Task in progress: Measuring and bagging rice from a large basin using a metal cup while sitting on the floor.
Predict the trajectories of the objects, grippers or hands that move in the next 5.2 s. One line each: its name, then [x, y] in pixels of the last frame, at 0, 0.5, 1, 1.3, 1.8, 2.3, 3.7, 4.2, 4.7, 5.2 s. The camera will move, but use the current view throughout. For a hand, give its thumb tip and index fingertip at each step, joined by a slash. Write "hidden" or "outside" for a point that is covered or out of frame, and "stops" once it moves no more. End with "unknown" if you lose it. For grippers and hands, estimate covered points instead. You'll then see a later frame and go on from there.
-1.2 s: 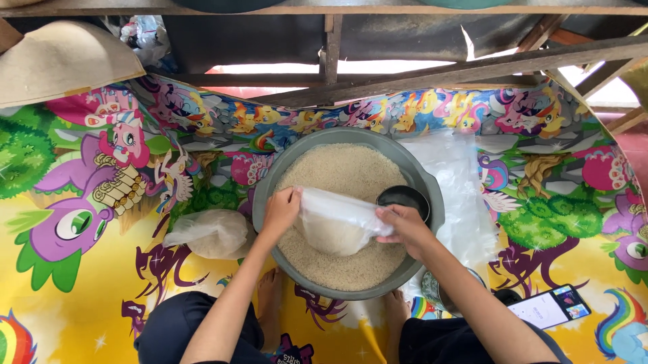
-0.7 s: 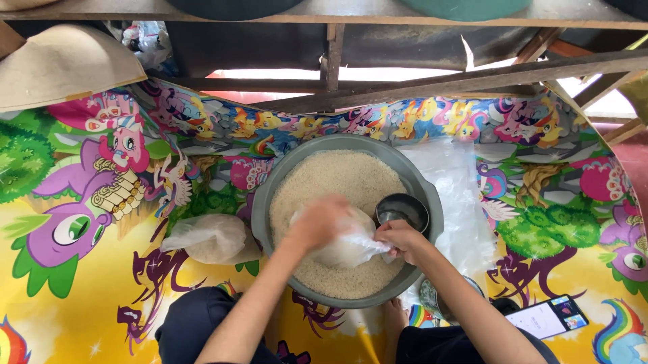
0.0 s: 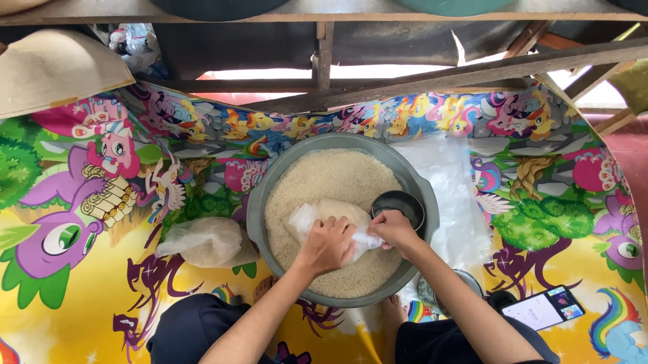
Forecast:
clear plastic bag of rice: [335, 229] [341, 230] [334, 201] [344, 195] [351, 196] [313, 189] [297, 182] [223, 188] [164, 335] [190, 323]
dark metal measuring cup: [398, 212] [393, 224] [394, 215] [392, 226] [399, 221] stops
left hand: [357, 241]/[349, 229] [346, 231]/[344, 226] [332, 186]/[324, 191] [344, 178]/[333, 177] [330, 154]/[338, 185] [273, 150]/[291, 154] [251, 141]/[267, 144] [158, 147]/[169, 148] outside/[123, 355] [135, 339]/[159, 333]
right hand: [369, 230]/[372, 230] [382, 203]/[388, 198] [392, 195]/[394, 195] [393, 183]/[390, 197] [403, 171]/[387, 172] [355, 192]/[337, 231] [346, 227]/[344, 224] [353, 218]/[353, 215] [370, 196]/[359, 201] [408, 183]/[396, 186]

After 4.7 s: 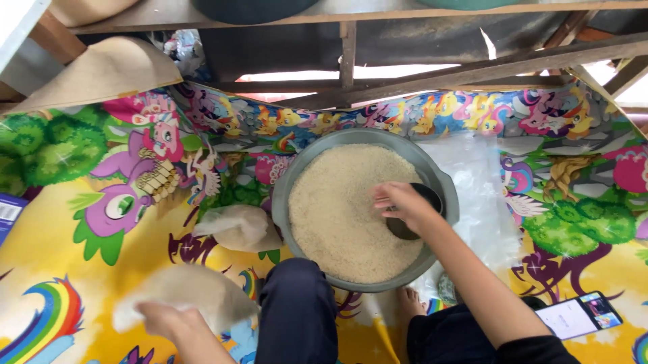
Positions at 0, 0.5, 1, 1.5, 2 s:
clear plastic bag of rice: [194, 299] [218, 301] [235, 273] [244, 271] [244, 271]
left hand: [179, 322]/[161, 312] [172, 310]/[192, 307] [199, 272]/[211, 274] [230, 261]/[232, 272] [245, 271]/[220, 289]
right hand: [381, 188]/[371, 192] [418, 175]/[407, 179] [430, 172]/[420, 175] [434, 166]/[424, 169] [444, 162]/[434, 164]

